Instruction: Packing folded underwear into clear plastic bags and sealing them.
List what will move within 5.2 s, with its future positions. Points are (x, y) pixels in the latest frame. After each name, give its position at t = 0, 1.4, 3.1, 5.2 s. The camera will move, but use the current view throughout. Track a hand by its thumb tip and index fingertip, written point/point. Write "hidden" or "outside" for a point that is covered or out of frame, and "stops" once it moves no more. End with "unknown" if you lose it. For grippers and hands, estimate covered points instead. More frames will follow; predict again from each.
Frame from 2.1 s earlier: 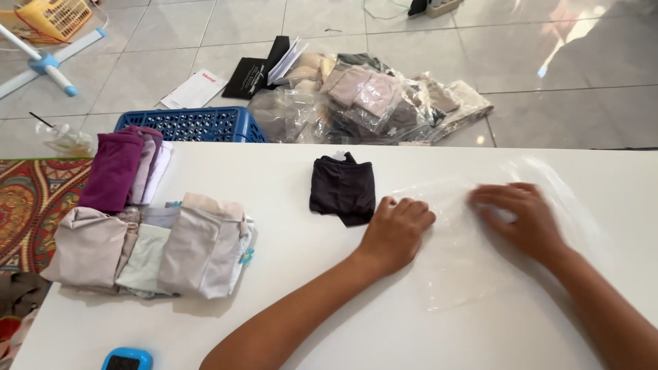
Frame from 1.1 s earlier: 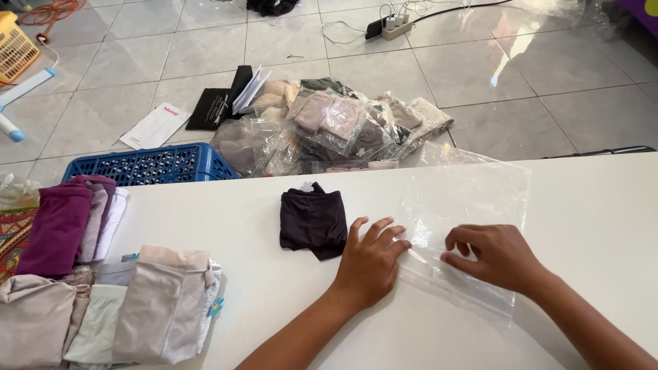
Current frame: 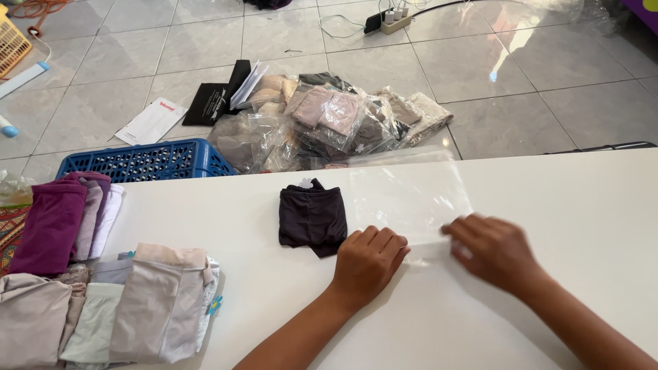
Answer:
clear plastic zip bag: (409, 209) (446, 216) (363, 292) hidden
left hand: (411, 247)/(400, 246) (421, 277)/(445, 274) (475, 317)/(484, 305) unknown
right hand: (452, 241)/(443, 238) (513, 236)/(504, 223) (355, 298)/(334, 286) (190, 282)/(160, 274)

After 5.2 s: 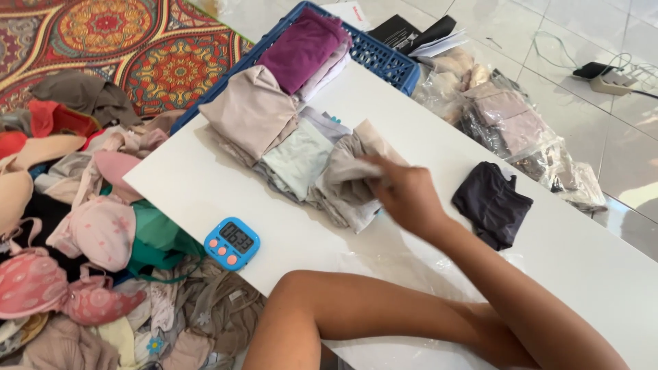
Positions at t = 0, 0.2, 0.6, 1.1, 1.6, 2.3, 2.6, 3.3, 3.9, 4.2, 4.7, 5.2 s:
clear plastic zip bag: hidden (426, 305) (434, 326) (412, 305) (412, 305) (412, 305) (412, 305) (412, 305) (412, 305) (412, 305) (406, 319) (399, 320)
beige underwear with pale pink waistband: (355, 173) (411, 160) (558, 222) outside (582, 354) (625, 363) (633, 368) (620, 366) outside outside outside outside
right hand: (381, 180)/(367, 156) (444, 152)/(440, 151) (636, 235)/(627, 228) outside (652, 349)/outside outside outside outside outside outside outside outside

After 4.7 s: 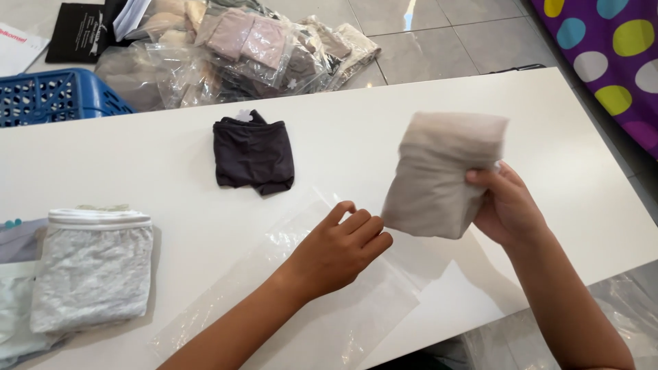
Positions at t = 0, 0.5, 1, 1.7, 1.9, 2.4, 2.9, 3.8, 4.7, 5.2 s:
clear plastic zip bag: (288, 298) (283, 304) (282, 302) (292, 297) (289, 301) (300, 300) (339, 279) (352, 276) (336, 261) (319, 260)
beige underwear with pale pink waistband: (442, 177) (432, 195) (432, 197) (402, 223) (397, 238) (311, 265) (266, 255) (292, 270) (280, 259) (265, 249)
left hand: (370, 238)/(372, 245) (359, 249)/(365, 250) (377, 250)/(373, 263) (381, 283)/(381, 294) (382, 269)/(376, 282) (428, 275)/(425, 289) (349, 246)/(371, 226) (261, 217)/(248, 193) (298, 250)/(289, 202) (277, 225)/(256, 185)
right hand: (470, 173)/(459, 155) (470, 184)/(438, 177) (470, 184)/(438, 174) (419, 226)/(406, 217) (407, 245)/(390, 236) (336, 255)/(329, 261) (291, 260)/(275, 259) (344, 293)/(318, 281) (380, 296)/(343, 253) unknown

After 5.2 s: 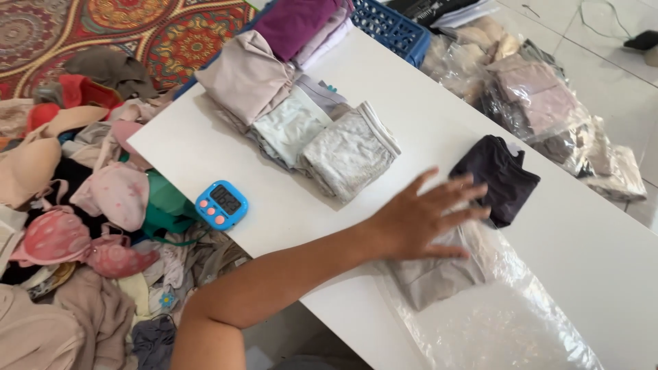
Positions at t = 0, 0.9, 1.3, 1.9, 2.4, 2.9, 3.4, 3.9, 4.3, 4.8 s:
clear plastic zip bag: (483, 308) (483, 308) (483, 308) (483, 308) (483, 308) (492, 304) (525, 307) (531, 297) (514, 287) (514, 283)
heather gray underwear with white waistband: (350, 152) (341, 103) (492, 159) (572, 288) outside outside outside (506, 328) (478, 300) (488, 294)
left hand: (468, 247)/(485, 206) (340, 88)/(334, 71) (423, 198)/(454, 131) (603, 276)/(575, 219) outside outside outside outside outside outside

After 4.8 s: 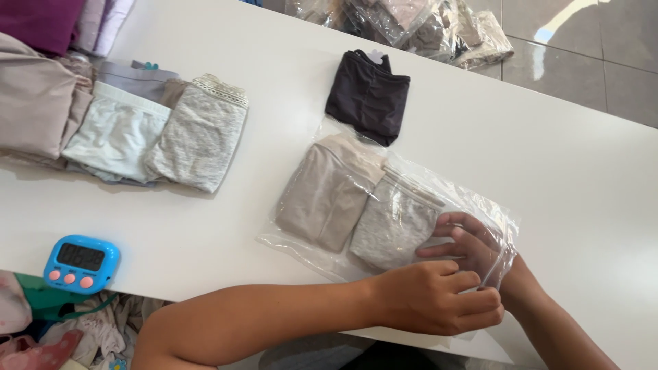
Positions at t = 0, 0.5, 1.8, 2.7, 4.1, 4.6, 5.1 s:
clear plastic zip bag: (389, 221) (367, 238) (398, 220) (417, 258) (400, 246) (398, 256) (402, 253)
beige underwear with pale pink waistband: (327, 193) (327, 193) (327, 193) (327, 193) (327, 193) (327, 193) (327, 218)
heather gray underwear with white waistband: (396, 221) (389, 228) (389, 228) (389, 228) (389, 228) (389, 228) (388, 241)
heather gray underwear with lace trim: (200, 134) (200, 134) (307, 128) (316, 133) stops
taupe gray underwear: hidden hidden (193, 133) (313, 216) (450, 245) (456, 258) (445, 253)
left hand: (485, 297)/(479, 306) (489, 290)/(510, 290) (263, 106)/(257, 38) (352, 217)/(357, 167) (488, 315)/(483, 327) (436, 349)/(465, 320) (313, 259)/(300, 214)
right hand: (450, 228)/(438, 223) (486, 245)/(464, 238) (522, 212)/(506, 207) (528, 269)/(508, 228) (462, 253)/(471, 273) (524, 255)/(493, 248) (491, 266)/(482, 230)

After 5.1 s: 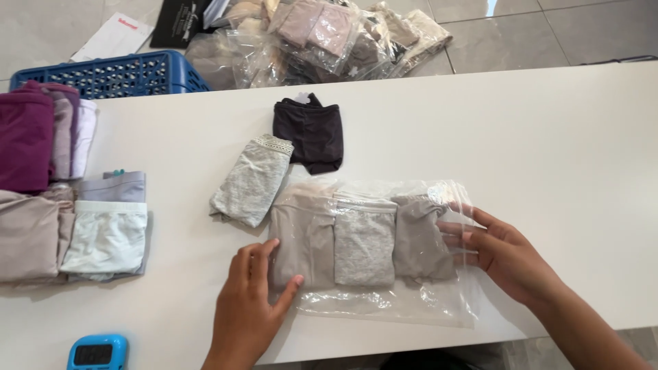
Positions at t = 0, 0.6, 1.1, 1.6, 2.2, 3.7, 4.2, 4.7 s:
clear plastic zip bag: (372, 249) (383, 251) (392, 245) (384, 228) (386, 234) (399, 245) (396, 241) (403, 240)
beige underwear with pale pink waistband: (303, 238) (326, 276) (340, 285) (335, 274) (351, 293) (398, 293) stops
heather gray underwear with white waistband: (364, 242) (381, 245) (394, 242) (382, 236) (390, 244) (394, 251) stops
taupe gray underwear: (424, 236) (425, 205) (426, 198) (418, 186) (408, 182) (396, 196) stops
left hand: (298, 278)/(276, 242) (337, 313)/(313, 293) (389, 287)/(384, 226) (395, 283)/(401, 218) (415, 294)/(405, 217) (394, 163)/(389, 165) (396, 162)/(386, 165) (398, 164)/(393, 166)
right hand: (466, 235)/(451, 205) (448, 184)/(444, 133) (427, 216)/(415, 168) (400, 249)/(382, 190) (412, 244)/(379, 196) (426, 166)/(428, 164) (449, 165)/(456, 173) (451, 168)/(456, 176)

